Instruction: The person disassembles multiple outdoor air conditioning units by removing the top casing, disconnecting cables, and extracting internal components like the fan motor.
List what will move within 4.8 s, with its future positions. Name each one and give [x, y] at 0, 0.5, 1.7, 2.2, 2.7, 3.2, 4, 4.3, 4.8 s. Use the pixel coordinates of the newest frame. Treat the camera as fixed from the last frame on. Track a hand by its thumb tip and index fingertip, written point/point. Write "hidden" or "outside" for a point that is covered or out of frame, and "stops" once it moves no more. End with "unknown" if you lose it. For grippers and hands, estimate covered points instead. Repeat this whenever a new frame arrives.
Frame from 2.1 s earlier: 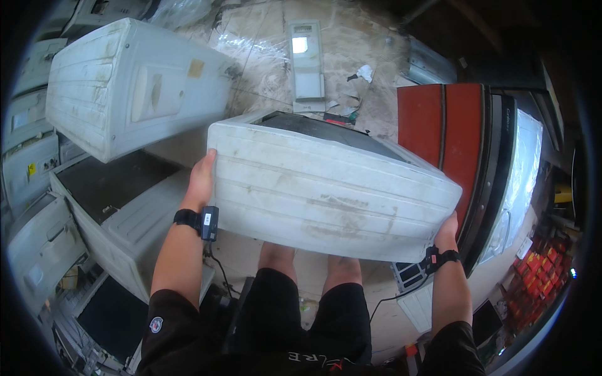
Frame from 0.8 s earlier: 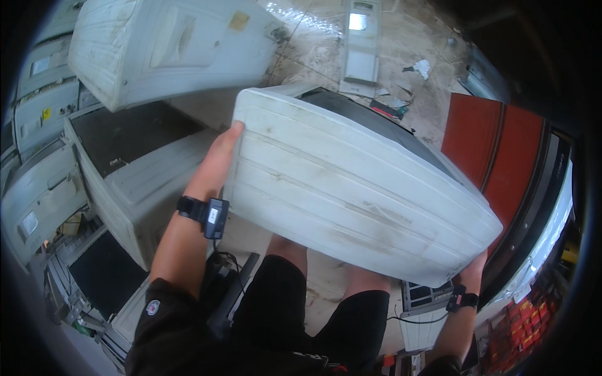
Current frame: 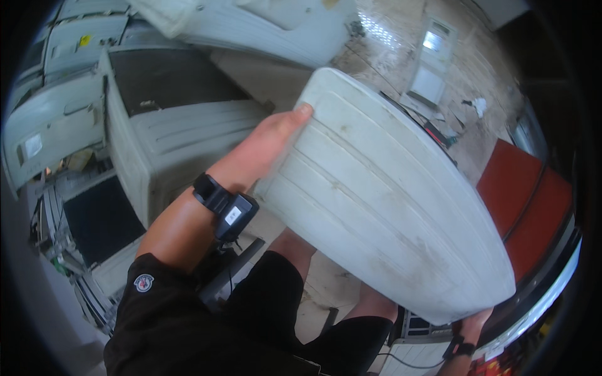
white outdoor air conditioner unit with stained ribbed top: [381, 202] [395, 187] [381, 216] [310, 256] [204, 333] outside [65, 327] [61, 283] [83, 247]
coiled black insulated hose: hidden hidden hidden hidden hidden hidden hidden [85, 325] [233, 219]
left hand: [306, 107]/[321, 122] [327, 84]/[326, 100] [278, 162]/[296, 167] [163, 233]/[192, 219] [130, 307]/[151, 296] [125, 366]/[130, 350] [64, 335]/[65, 319] [69, 287]/[77, 278] [64, 269]/[67, 260]
right hand: [494, 292]/[484, 279] [497, 278]/[489, 267] [509, 270]/[499, 259] [521, 276]/[509, 263] unknown

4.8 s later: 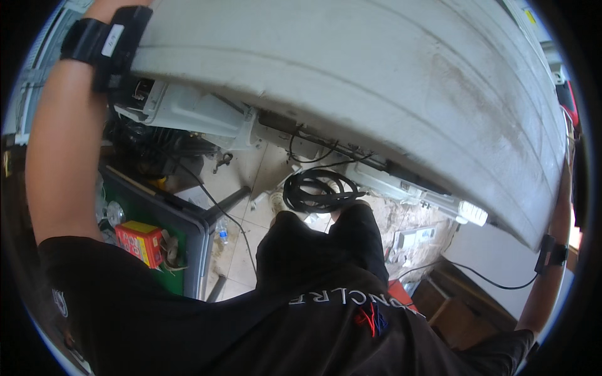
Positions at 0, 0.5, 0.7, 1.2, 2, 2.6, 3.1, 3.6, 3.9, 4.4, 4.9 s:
white outdoor air conditioner unit with stained ribbed top: [353, 85] [358, 87] [369, 90] [397, 84] [410, 68] [406, 70] stops
coiled black insulated hose: [320, 191] [320, 191] [320, 191] [320, 191] [320, 191] [320, 191] [320, 191] [320, 191] [320, 191] [308, 185] [311, 187]
left hand: outside outside outside [352, 141]/[362, 48] [308, 49]/outside [234, 215]/[219, 195] [226, 251]/[217, 240] [259, 248]/[257, 245] [277, 241]/[275, 240] [265, 215]/[261, 209] [263, 206]/[260, 204]
right hand: [560, 177]/[558, 166] [558, 198]/[559, 191] [560, 194]/[560, 188] [557, 165]/[559, 151] [550, 185]/[556, 168] [545, 185]/[551, 165] [465, 271]/[472, 263] [234, 221]/[237, 214] [305, 219]/[306, 215] [310, 189]/[322, 178] [320, 187]/[322, 185]

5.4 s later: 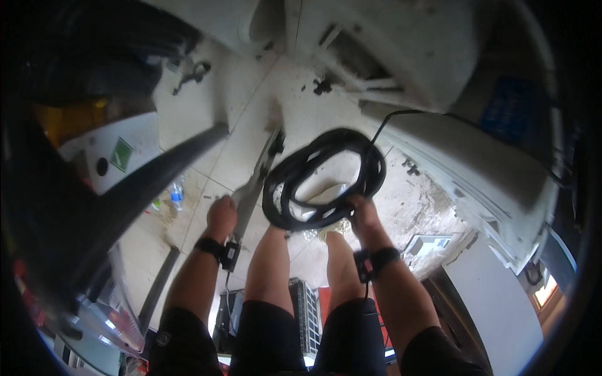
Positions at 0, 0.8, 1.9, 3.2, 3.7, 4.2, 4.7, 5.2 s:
long narrow grey metal panel: [253, 188] [184, 372] hidden hidden hidden hidden hidden hidden
left hand: [230, 202]/[229, 204] [156, 314]/[153, 304] unknown

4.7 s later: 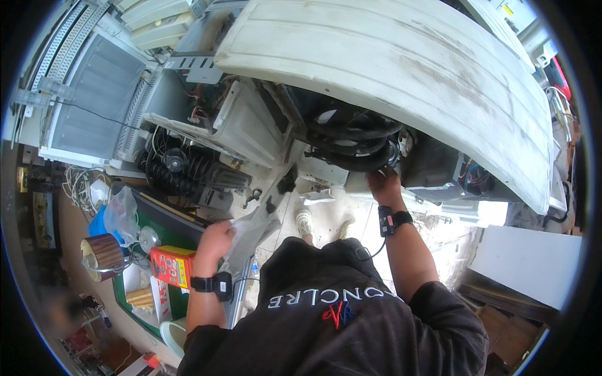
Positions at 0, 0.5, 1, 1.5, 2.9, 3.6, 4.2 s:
long narrow grey metal panel: [262, 216] [294, 214] [342, 129] hidden hidden hidden hidden
small silver metal bracket: [318, 196] [318, 196] [318, 196] [318, 196] [318, 196] [312, 235] [277, 270]
left hand: [234, 231]/[229, 232] [236, 259]/[232, 253] [311, 134]/[322, 120] [331, 119]/[333, 103] [300, 275]/[304, 275] [308, 287]/[310, 288] [296, 288]/[298, 287]
right hand: [386, 165]/[378, 162] [398, 217]/[396, 216] [431, 230]/[427, 229] [406, 287]/[400, 286] [359, 251]/[360, 251] [317, 248]/[317, 242] [287, 302]/[284, 299]

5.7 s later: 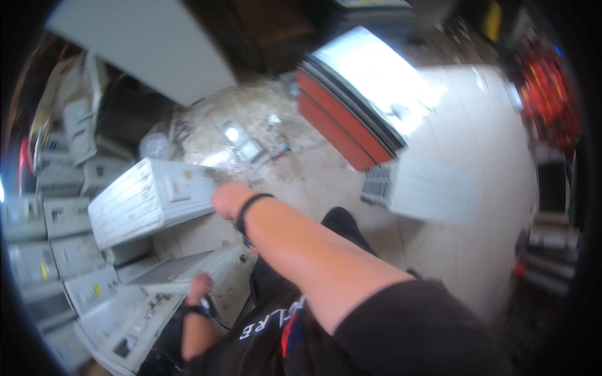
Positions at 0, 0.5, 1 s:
left hand: [208, 285]/[208, 284] [230, 212]/[227, 206] [198, 201]/[207, 196]
right hand: [223, 207]/[221, 206] [435, 245]/[430, 251] [409, 199]/[405, 199]

